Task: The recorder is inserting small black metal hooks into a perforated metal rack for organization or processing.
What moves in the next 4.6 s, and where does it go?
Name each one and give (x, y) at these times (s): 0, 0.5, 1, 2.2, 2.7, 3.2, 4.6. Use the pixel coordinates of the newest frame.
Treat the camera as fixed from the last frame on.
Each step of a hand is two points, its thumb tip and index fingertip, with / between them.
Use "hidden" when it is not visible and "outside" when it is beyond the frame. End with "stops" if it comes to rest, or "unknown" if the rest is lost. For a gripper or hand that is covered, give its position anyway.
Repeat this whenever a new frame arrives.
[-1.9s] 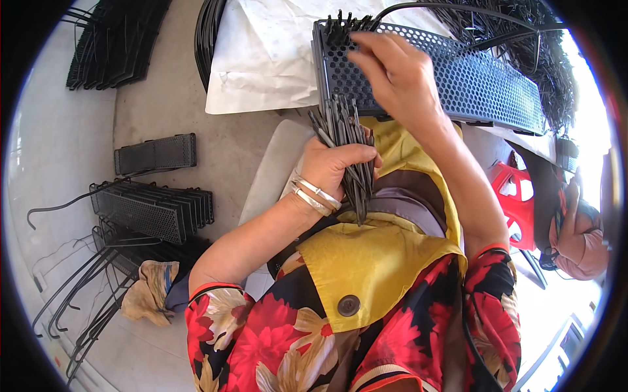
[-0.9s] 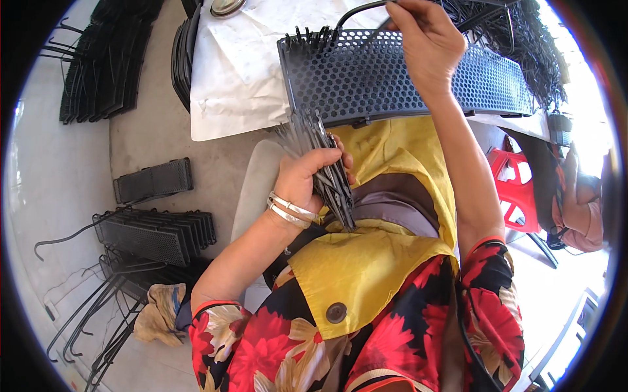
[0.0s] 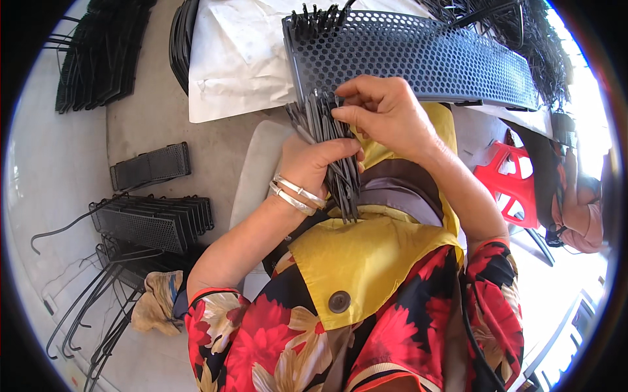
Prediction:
thin black metal piece: hidden (378, 45) (350, 11) hidden hidden hidden hidden
left hand: (357, 145)/(351, 131) (356, 148)/(355, 142) (350, 149)/(350, 139) (347, 143)/(346, 134) (345, 138)/(348, 130) (354, 139)/(353, 138) (360, 142)/(362, 133)
right hand: (341, 111)/(342, 96) (399, 25)/(397, 19) outside outside (340, 87)/(340, 69) (390, 15)/(395, 10) (353, 100)/(354, 100)

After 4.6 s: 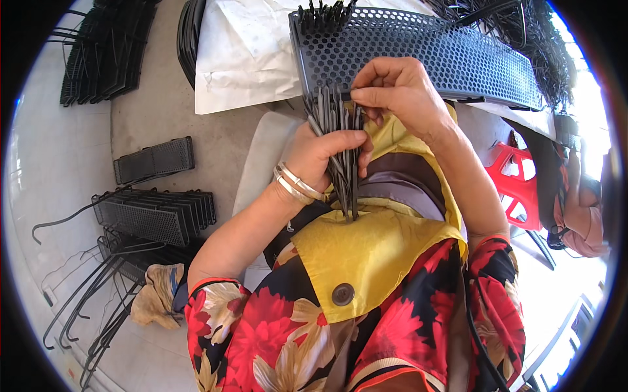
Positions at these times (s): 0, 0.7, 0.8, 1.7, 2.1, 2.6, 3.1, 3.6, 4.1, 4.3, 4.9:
thin black metal piece: (357, 122) (366, 37) (348, 25) hidden hidden hidden hidden hidden hidden hidden hidden
thin black metal piece: hidden hidden hidden hidden hidden (378, 48) (328, 15) hidden hidden hidden hidden
thin black metal piece: hidden hidden hidden hidden hidden hidden hidden hidden (364, 111) (381, 54) (327, 26)
left hand: (362, 135)/(365, 126) (355, 131)/(355, 130) (356, 131)/(356, 131) (356, 130)/(354, 128) (355, 126)/(357, 120) (357, 140)/(358, 140) (365, 135)/(364, 144) (359, 127)/(358, 130) (364, 134)/(367, 131) (366, 133)/(368, 132) (354, 121)/(358, 124)
right hand: (356, 94)/(357, 94) (393, 15)/(396, 16) (376, 4)/(382, 4) (330, 43)/(337, 32) (357, 107)/(358, 102) (403, 27)/(403, 27) outside (336, 43)/(340, 31) (373, 83)/(373, 86) (408, 30)/(404, 28) (344, 30)/(336, 23)

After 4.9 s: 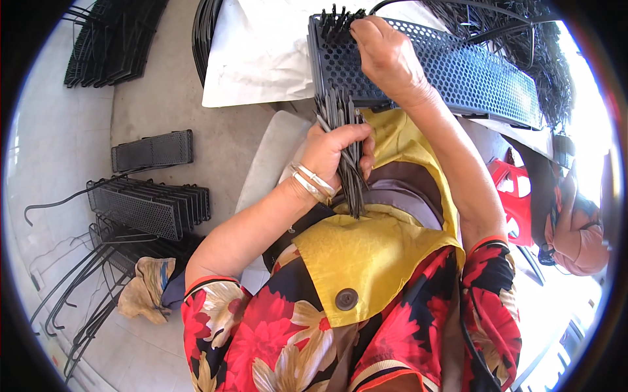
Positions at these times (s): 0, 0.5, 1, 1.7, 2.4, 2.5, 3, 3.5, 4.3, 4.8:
bundle of thin black metal pieces: (345, 147) (338, 138) (345, 142) (369, 159) (343, 160) (342, 158) (328, 140) (325, 130) (308, 126) (317, 130)
thin black metal piece: hidden (355, 164) (382, 137) hidden hidden hidden hidden hidden hidden hidden
left hand: (364, 125)/(366, 129) (346, 102)/(359, 106) (355, 112)/(366, 115) (390, 160)/(392, 150) (341, 136)/(357, 145) (344, 131)/(356, 140) (336, 120)/(334, 124) (335, 110)/(335, 114) (317, 120)/(324, 117) (330, 132)/(339, 124)
right hand: (361, 36)/(355, 28) (380, 161)/(372, 150) (385, 159)/(378, 166) (379, 101)/(374, 85) (338, 129)/(333, 122) (340, 119)/(335, 105) (325, 176)/(328, 135) (320, 169)/(318, 131) (310, 158)/(310, 131) (316, 161)/(315, 132)

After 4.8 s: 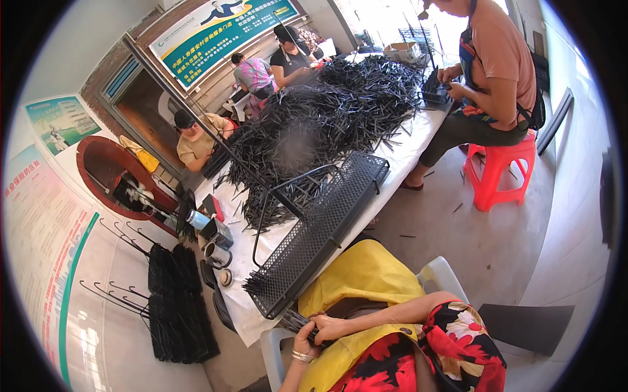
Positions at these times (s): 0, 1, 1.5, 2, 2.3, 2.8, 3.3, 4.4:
bundle of thin black metal pieces: (304, 327) (307, 327) (331, 317) (308, 322) (298, 322) (296, 324) (294, 324) (304, 324)
thin black metal piece: hidden hidden hidden (317, 289) (280, 271) (259, 276) (256, 280) hidden
left hand: (310, 323)/(316, 315) (309, 318)/(312, 315) (338, 310)/(335, 308) (311, 311)/(312, 312) (295, 312)/(299, 309) (296, 314)/(300, 315) (293, 314)/(297, 314) (305, 314)/(307, 313)
right hand: (316, 342)/(308, 329) (313, 309)/(315, 303) (333, 303)/(331, 300) (308, 269)/(312, 269) (268, 251)/(271, 249) (256, 262)/(253, 259) (260, 277)/(257, 273) (285, 267)/(284, 258)

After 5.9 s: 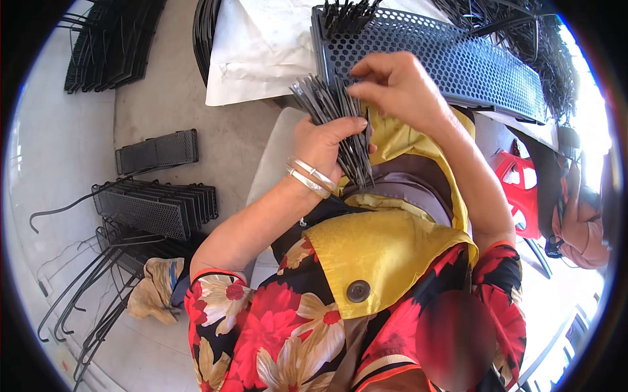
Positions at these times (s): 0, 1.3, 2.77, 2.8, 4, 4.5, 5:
thin black metal piece: hidden hidden (380, 68) (384, 51) hidden hidden hidden
thin black metal piece: hidden hidden hidden hidden (367, 83) (341, 21) hidden
left hand: (364, 123)/(358, 116) (358, 116)/(358, 107) (354, 109)/(355, 104) (353, 109)/(355, 104) (366, 117)/(365, 111) (360, 121)/(358, 107) (365, 119)/(356, 110)
right hand: (353, 85)/(355, 69) (380, 84)/(380, 85) (387, 43)/(390, 37) (390, 36)/(395, 25) (379, 53)/(381, 48) (361, 10)/(369, 2) (350, 68)/(357, 59)

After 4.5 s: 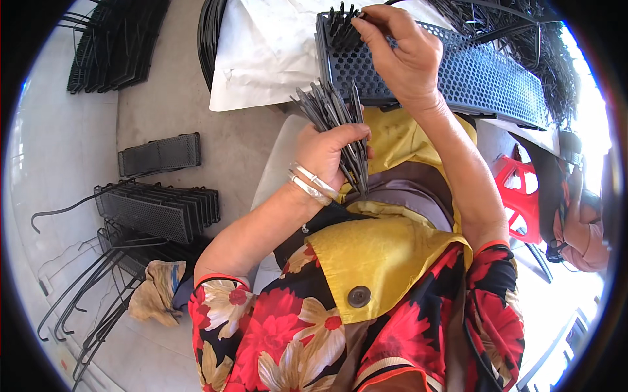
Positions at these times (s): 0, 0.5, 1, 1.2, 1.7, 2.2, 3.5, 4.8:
thin black metal piece: hidden hidden (378, 33) (356, 31) hidden hidden hidden hidden
thin black metal piece: hidden hidden hidden hidden (368, 131) (346, 30) hidden hidden
right hand: (367, 18)/(375, 10) (355, 76)/(362, 66) (401, 21)/(404, 13) (376, 27)/(377, 17) (372, 64)/(376, 47) (356, 35)/(358, 25) (355, 38)/(365, 41) (359, 34)/(368, 33)

